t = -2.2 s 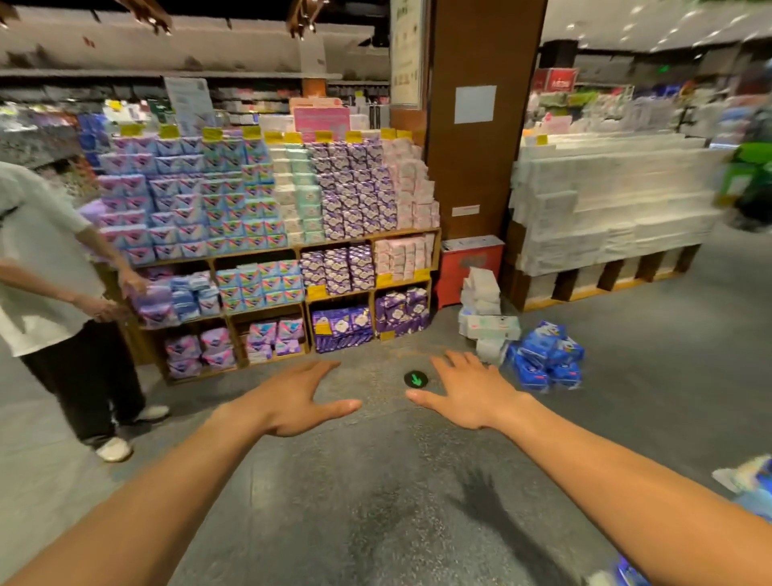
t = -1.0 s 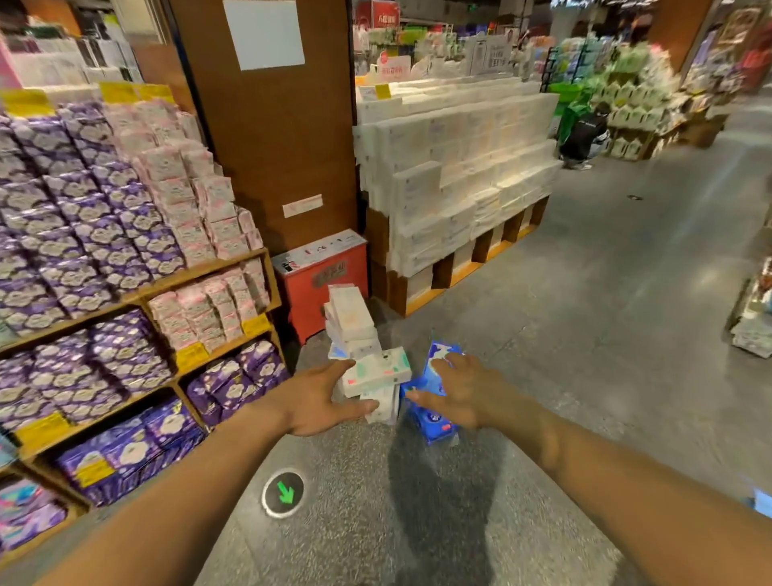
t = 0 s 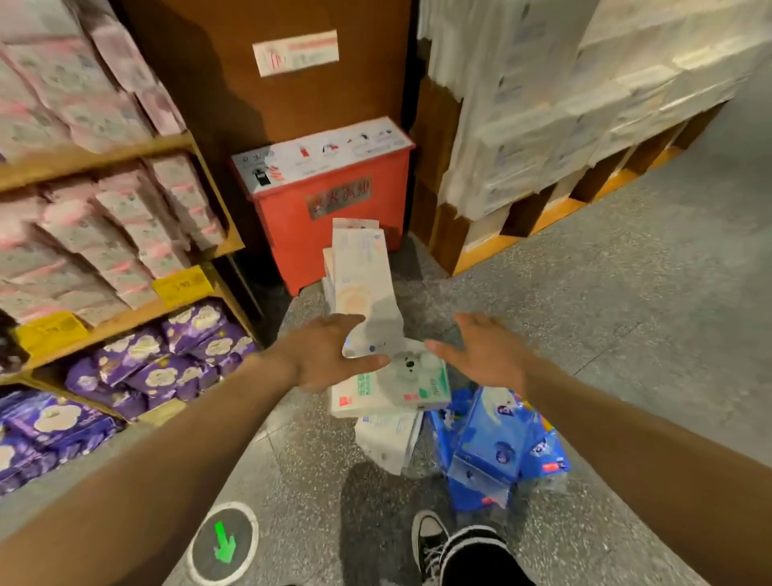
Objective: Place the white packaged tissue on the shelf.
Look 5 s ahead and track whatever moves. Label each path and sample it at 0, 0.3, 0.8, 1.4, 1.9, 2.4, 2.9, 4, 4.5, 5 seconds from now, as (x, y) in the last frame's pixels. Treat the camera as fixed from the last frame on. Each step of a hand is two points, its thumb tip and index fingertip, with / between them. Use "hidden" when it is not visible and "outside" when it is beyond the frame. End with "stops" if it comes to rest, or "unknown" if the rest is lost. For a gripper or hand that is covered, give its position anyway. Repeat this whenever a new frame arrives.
white koala facial tissue pack: (391, 384) (391, 384) (390, 381) (390, 385) (353, 366) outside hidden hidden hidden hidden
left hand: (389, 359)/(371, 318) (369, 371)/(350, 342) (364, 379)/(341, 355) (357, 388)/(332, 375) (295, 372)/(262, 366) unknown
right hand: (426, 341)/(456, 311) (412, 359)/(439, 348) (410, 373)/(438, 359) (417, 377)/(423, 378) (401, 353)/(409, 357) (123, 157)/(188, 177) unknown

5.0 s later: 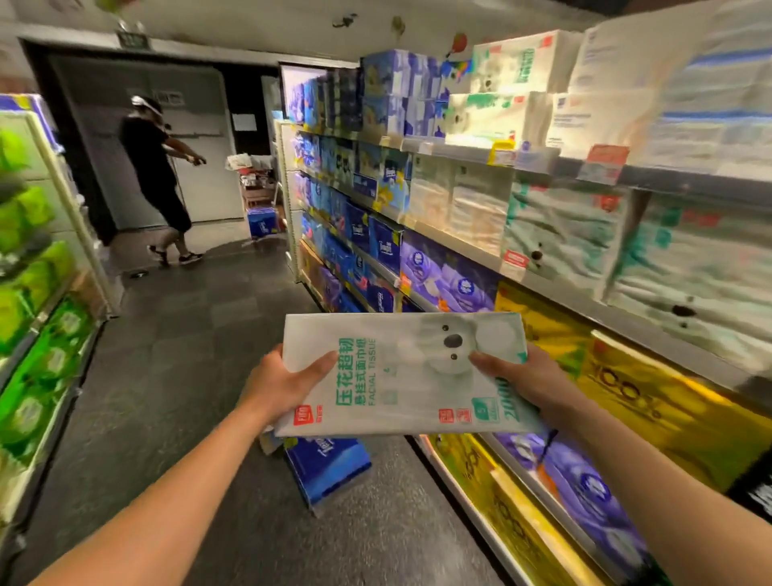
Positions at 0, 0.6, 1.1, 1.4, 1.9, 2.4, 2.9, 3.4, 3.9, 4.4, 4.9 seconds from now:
white koala facial tissue pack: (407, 373) (339, 236) (361, 188) (370, 154) (394, 106) (453, 54) (481, 64) (485, 65) (451, 69) (451, 69) hidden
left hand: (338, 354)/(323, 356) (310, 228)/(307, 235) (339, 185)/(338, 185) (351, 152)/(349, 152) (380, 102)/(387, 100) (435, 51)/(439, 44) (464, 64)/(462, 55) (468, 64)/(471, 57) (438, 94)/(440, 75) (380, 205)/(407, 200) (361, 283)/(416, 304)
right hand: (470, 357)/(478, 355) (378, 236)/(387, 239) (392, 190)/(397, 188) (397, 152)/(402, 153) (422, 103)/(432, 103) (482, 40)/(494, 41) (507, 55)/(522, 54) (513, 56)/(524, 54) (473, 82)/(502, 66) (388, 197)/(424, 218) (384, 321)/(413, 354)

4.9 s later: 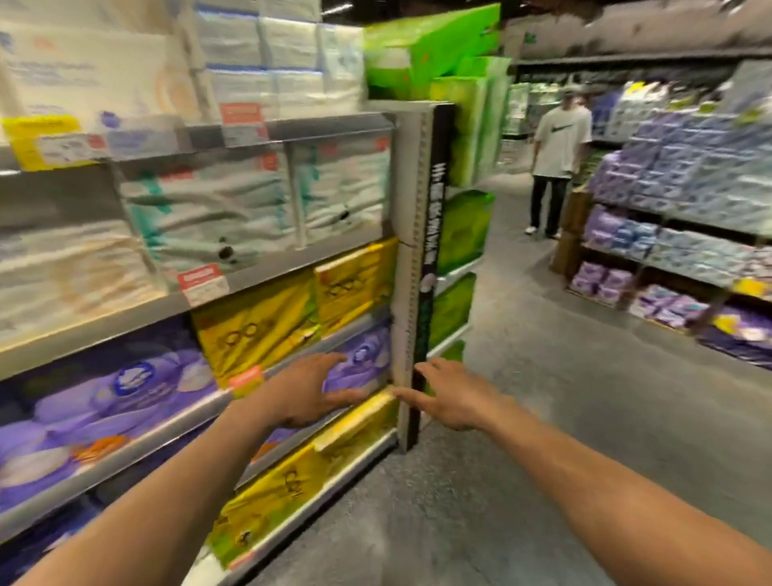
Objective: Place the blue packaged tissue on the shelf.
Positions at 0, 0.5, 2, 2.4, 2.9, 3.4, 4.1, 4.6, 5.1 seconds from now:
left hand: (371, 391)/(348, 355) (642, 376)/(609, 356) outside outside outside outside outside outside outside
right hand: (392, 390)/(418, 372) (656, 386)/(674, 395) outside outside outside outside outside outside outside

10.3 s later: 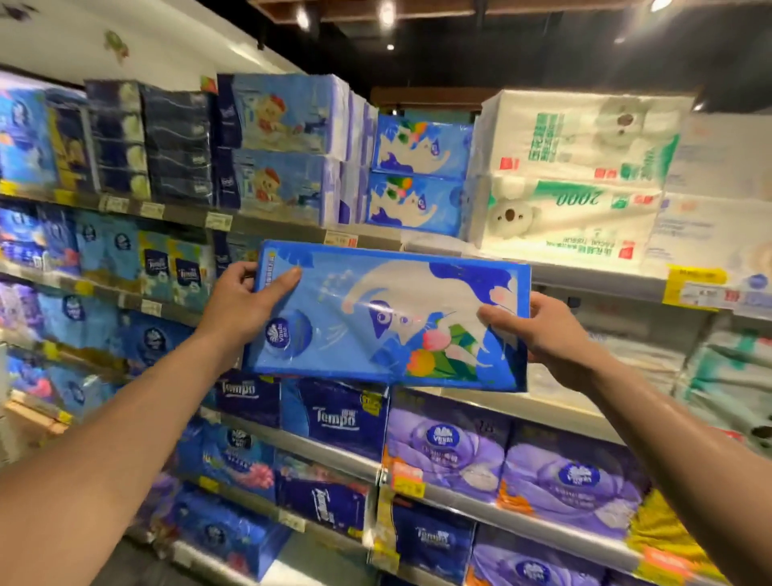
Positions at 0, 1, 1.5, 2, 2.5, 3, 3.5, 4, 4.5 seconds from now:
blue Vinda tissue pack: (390, 315) (410, 191) (408, 201) (409, 202) (410, 200) (414, 201) (412, 198) (412, 198) hidden
left hand: (296, 268)/(276, 270) (381, 172)/(347, 155) (390, 211)/(360, 150) (393, 221)/(376, 160) (384, 216)/(386, 164) (393, 213)/(383, 156) (406, 239)/(399, 183) (567, 397)/(567, 292) unknown
right hand: (478, 309)/(483, 307) (448, 186)/(469, 185) (437, 198)/(464, 158) (420, 223)/(429, 170) (425, 217)/(432, 168) (419, 216)/(427, 169) (436, 241)/(458, 199) (597, 409)/(641, 334) unknown

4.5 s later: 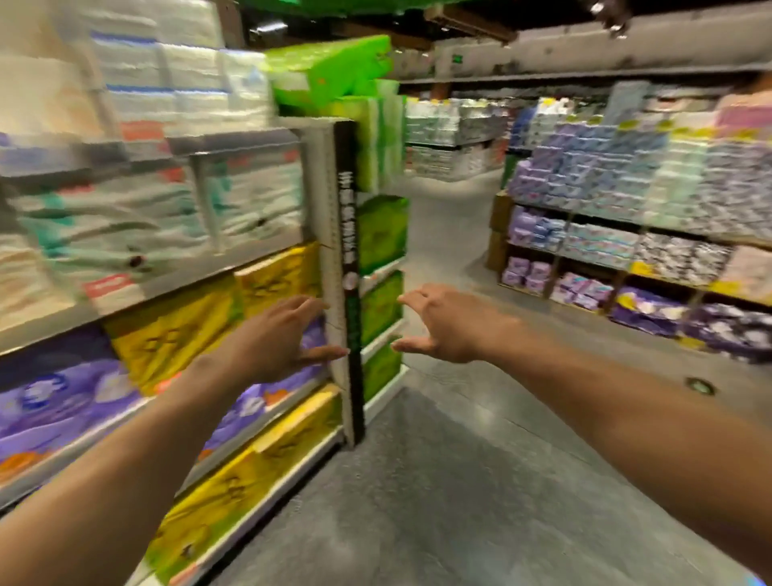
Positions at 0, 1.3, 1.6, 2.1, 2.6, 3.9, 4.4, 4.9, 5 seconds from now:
left hand: (352, 350)/(329, 310) outside outside outside outside outside outside outside outside
right hand: (390, 344)/(399, 296) outside outside outside outside outside outside outside outside

